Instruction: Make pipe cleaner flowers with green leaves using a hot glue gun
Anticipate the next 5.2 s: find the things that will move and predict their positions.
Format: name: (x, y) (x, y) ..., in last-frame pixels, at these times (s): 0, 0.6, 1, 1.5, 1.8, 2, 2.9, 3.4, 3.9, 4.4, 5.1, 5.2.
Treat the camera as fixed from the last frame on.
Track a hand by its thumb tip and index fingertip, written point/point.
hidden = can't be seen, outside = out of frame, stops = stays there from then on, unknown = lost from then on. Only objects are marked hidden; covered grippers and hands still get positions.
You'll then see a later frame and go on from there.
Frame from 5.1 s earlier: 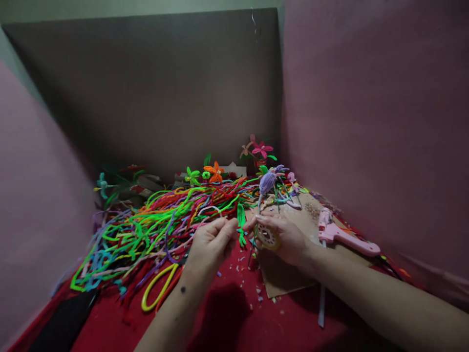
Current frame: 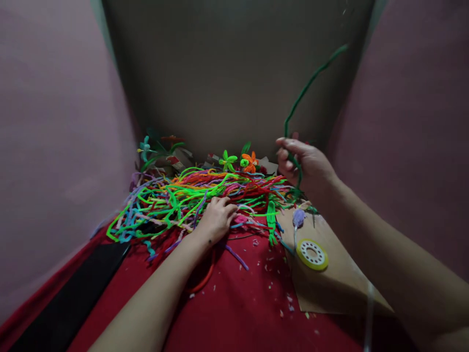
dark green pipe cleaner: (290, 115) (210, 263) stops
left hand: (237, 213)/(239, 210) (213, 199)/(219, 198) (227, 212)/(228, 215) (229, 214)/(229, 218) (223, 213)/(221, 217) (221, 212)/(219, 217) (209, 197)/(216, 193) (207, 204)/(215, 195) (207, 201)/(215, 192) (200, 200)/(211, 201) (214, 207)/(215, 204) (215, 211)/(216, 208)
right hand: (284, 143)/(281, 141) (244, 201)/(237, 205) (249, 196)/(239, 193) (250, 191)/(237, 184) (253, 186)/(242, 185) (253, 190)/(243, 193) (241, 191)/(239, 193) (239, 183)/(237, 185) (238, 183)/(236, 181) (234, 199)/(226, 192) (232, 189)/(221, 190) (227, 190)/(217, 192)

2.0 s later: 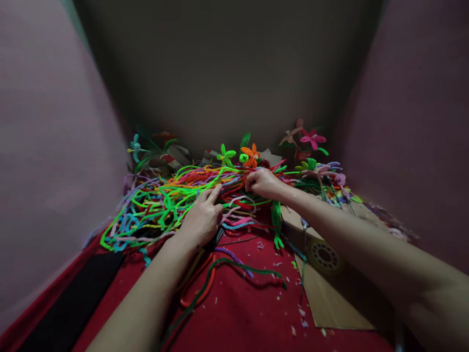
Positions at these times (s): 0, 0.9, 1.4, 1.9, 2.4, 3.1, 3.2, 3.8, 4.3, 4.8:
pile of colorful pipe cleaners: (191, 202) (189, 200) (190, 200) (189, 201) (190, 201) (187, 203) (188, 205) (189, 208) (186, 209) (181, 210)
left hand: (221, 214)/(219, 219) (206, 198)/(214, 193) (205, 205)/(214, 194) (205, 202)/(213, 191) (196, 202)/(208, 202) (213, 208)/(214, 204) (214, 213)/(215, 209) (226, 227)/(223, 220) (228, 228)/(224, 221) (227, 213)/(226, 210)
right hand: (255, 187)/(244, 190) (242, 189)/(239, 190) (238, 180)/(237, 182) (238, 180)/(236, 178) (234, 198)/(226, 190) (231, 188)/(220, 189) (226, 189)/(215, 192) (225, 198)/(218, 199) (216, 185)/(209, 184) (215, 192)/(211, 189)

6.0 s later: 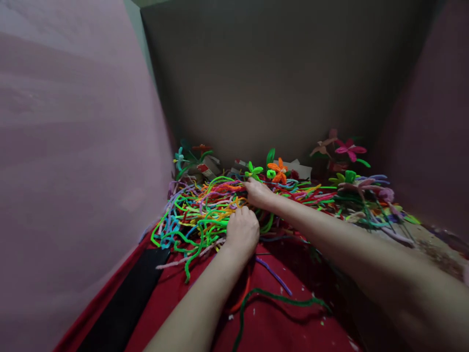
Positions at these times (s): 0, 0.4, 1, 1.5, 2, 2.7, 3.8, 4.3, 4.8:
right hand: (248, 194)/(242, 187) (251, 192)/(243, 191) (246, 187)/(243, 189) (244, 189)/(242, 191) (258, 218)/(250, 210) (257, 224)/(250, 211) (292, 180)/(294, 177) (298, 177)/(300, 174) (348, 148)/(348, 146)

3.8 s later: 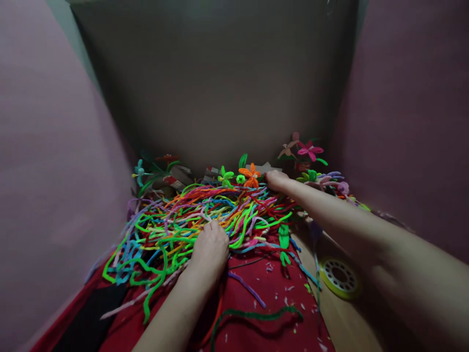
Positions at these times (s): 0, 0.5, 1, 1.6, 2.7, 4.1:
dark green pipe cleaner: (228, 312) (228, 312) (228, 312) (228, 312) (219, 327) (276, 249)
dark green pipe cleaner: hidden hidden (303, 151) (243, 224) (201, 220) (274, 249)
pile of colorful pipe cleaners: (196, 225) (196, 227) (193, 225) (203, 241) stops
left hand: (217, 236)/(218, 234) (218, 235)/(218, 234) (216, 233)/(219, 233) (247, 218)/(247, 216) (202, 207)/(203, 205) (284, 259)/(277, 249)
right hand: (263, 185)/(265, 181) (269, 181)/(270, 177) (305, 151)/(305, 150) (269, 251)/(277, 255) (235, 319)/(232, 312) (273, 258)/(279, 266)

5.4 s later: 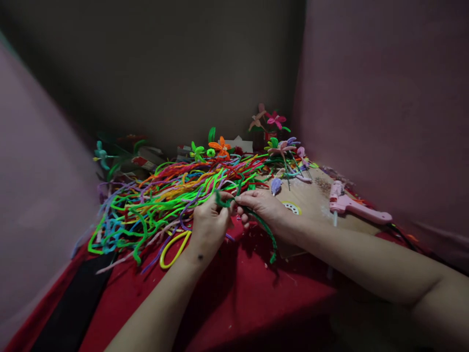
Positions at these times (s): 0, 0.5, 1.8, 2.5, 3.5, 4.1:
dark green pipe cleaner: (236, 201) (240, 207) (240, 192) (228, 204) (217, 197) (229, 202)
dark green pipe cleaner: (233, 200) (236, 197) (233, 193) (225, 201) (216, 196) (226, 201)
left hand: (234, 203)/(235, 201) (233, 210)/(234, 208) (235, 203)/(231, 206) (230, 193)/(221, 196) (218, 189)/(216, 190) (231, 195)/(223, 197)
right hand: (234, 199)/(237, 206) (234, 201)/(239, 212) (247, 183)/(232, 182) (228, 214)/(224, 220) (228, 215)/(228, 225) (235, 210)/(239, 211)

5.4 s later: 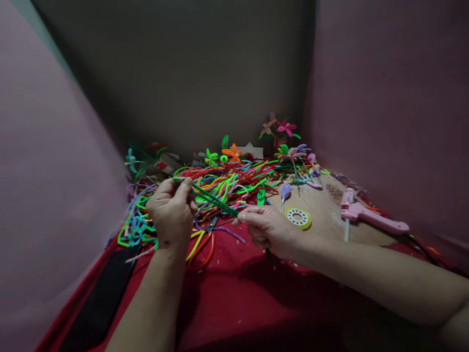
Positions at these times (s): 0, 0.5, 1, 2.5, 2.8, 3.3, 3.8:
dark green pipe cleaner: (232, 211) (241, 197) (236, 202) (221, 206) (234, 201) (243, 204) (245, 202)
dark green pipe cleaner: (229, 209) (240, 195) (235, 200) (220, 204) (232, 200) (241, 202) (243, 201)
left hand: (195, 180)/(194, 185) (203, 186)/(202, 183) (236, 194)/(231, 200) (217, 186)/(211, 194) (232, 195)/(230, 195) (247, 201)/(244, 203) (246, 201)/(242, 211)
right hand: (237, 216)/(238, 224) (245, 201)/(242, 209) (241, 214)/(238, 220) (236, 234)/(241, 244) (240, 205)/(240, 216) (245, 208)/(246, 208) (249, 205)/(250, 207)

